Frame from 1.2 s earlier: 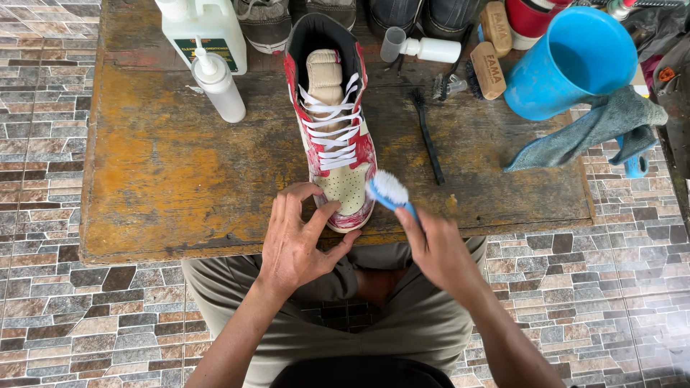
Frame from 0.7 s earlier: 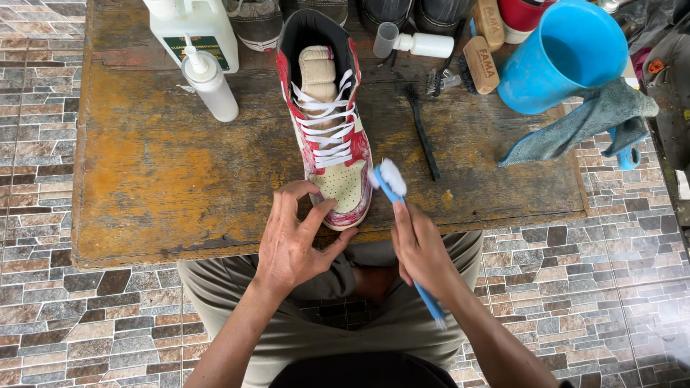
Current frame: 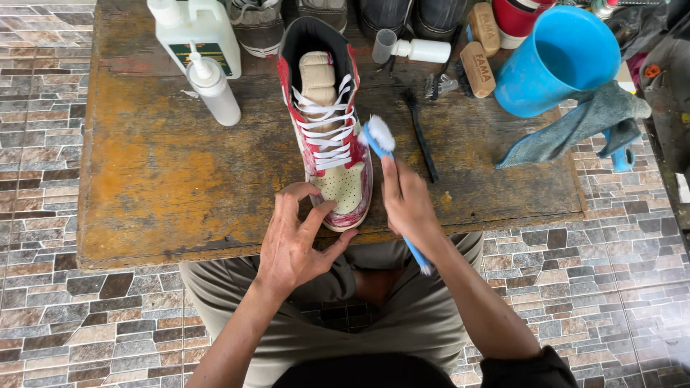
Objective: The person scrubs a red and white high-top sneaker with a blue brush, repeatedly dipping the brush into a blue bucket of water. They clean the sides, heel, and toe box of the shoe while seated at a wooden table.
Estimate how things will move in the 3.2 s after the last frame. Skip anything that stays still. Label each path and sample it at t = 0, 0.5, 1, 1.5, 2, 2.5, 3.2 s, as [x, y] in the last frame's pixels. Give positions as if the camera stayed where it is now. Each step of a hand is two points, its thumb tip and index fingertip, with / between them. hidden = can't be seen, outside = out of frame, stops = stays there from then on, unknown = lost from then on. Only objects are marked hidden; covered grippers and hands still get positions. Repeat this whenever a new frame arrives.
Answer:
blue scrub brush with white bristles: [391, 181] [390, 188] [391, 196] [397, 242] [390, 249] [389, 248] [401, 230]
left hand: [349, 229]/[334, 206] [348, 229]/[335, 205] [350, 231]/[335, 207] [346, 231]/[335, 206] [359, 216]/[336, 193] [358, 215]/[336, 193] [348, 223]/[331, 198]
right hand: [390, 161]/[376, 182] [382, 170]/[375, 197] [383, 186]/[383, 208] [393, 238]/[393, 270] [388, 238]/[371, 250] [379, 248]/[377, 250] [396, 227]/[392, 254]

